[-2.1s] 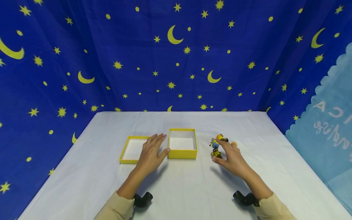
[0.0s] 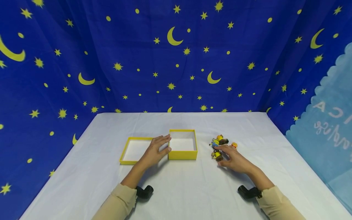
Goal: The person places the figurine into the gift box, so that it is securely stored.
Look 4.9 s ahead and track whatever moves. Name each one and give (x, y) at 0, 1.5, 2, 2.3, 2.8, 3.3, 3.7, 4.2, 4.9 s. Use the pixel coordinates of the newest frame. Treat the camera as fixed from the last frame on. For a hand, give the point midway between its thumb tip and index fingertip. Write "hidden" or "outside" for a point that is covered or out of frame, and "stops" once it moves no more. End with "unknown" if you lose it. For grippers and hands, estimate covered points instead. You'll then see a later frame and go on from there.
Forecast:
yellow and brown minion figurine with goggles: (217, 155) (218, 154) (214, 150) (211, 148) (202, 144) (194, 141) (188, 140) (184, 139) (180, 141)
right hand: (215, 155) (215, 155) (212, 150) (208, 147) (200, 144) (192, 141) (186, 140) (182, 139) (178, 140)

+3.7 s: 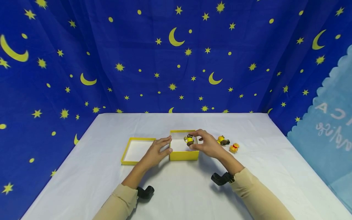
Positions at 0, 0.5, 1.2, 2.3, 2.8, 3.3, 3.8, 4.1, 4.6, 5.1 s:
yellow and brown minion figurine with goggles: (189, 141) (185, 140) (181, 142) (176, 144) (176, 146) (176, 148) stops
right hand: (187, 140) (183, 140) (179, 141) (173, 144) (173, 147) (174, 149) (176, 149) (176, 150) (175, 148) (176, 144)

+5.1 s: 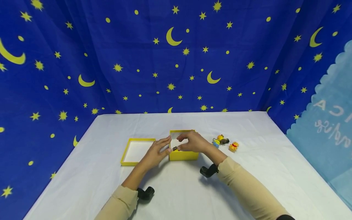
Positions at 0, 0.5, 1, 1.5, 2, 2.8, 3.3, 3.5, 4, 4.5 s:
right hand: (176, 143) (182, 140) (193, 137) (207, 138) (218, 139) (228, 140) (231, 143) (231, 144) stops

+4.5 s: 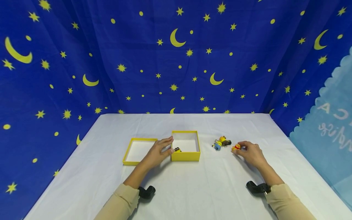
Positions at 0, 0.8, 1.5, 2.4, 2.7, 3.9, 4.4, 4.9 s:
Winnie the Pooh figurine: (237, 148) (224, 141) (211, 139) (195, 142) (192, 142) (188, 147) stops
right hand: (235, 148) (223, 141) (209, 138) (193, 141) (191, 142) (185, 146) stops

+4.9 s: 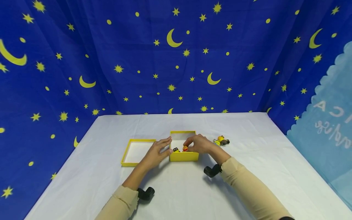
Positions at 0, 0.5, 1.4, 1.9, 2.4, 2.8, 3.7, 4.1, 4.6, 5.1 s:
right hand: (184, 149) (184, 149) (184, 150) (183, 147) (192, 139) (199, 135) (218, 132) (222, 135) (223, 138) (222, 138)

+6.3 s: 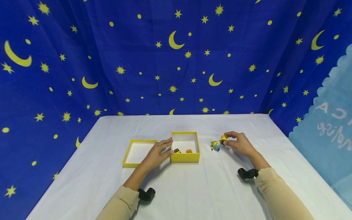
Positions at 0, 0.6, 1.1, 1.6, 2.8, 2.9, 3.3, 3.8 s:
yellow minion figurine with dark outfit: (224, 139) (215, 136) (204, 134) (193, 134) (178, 139) (177, 140) (176, 141) (176, 143)
right hand: (223, 138) (214, 135) (204, 133) (193, 133) (177, 138) (176, 138) (175, 140) (175, 142)

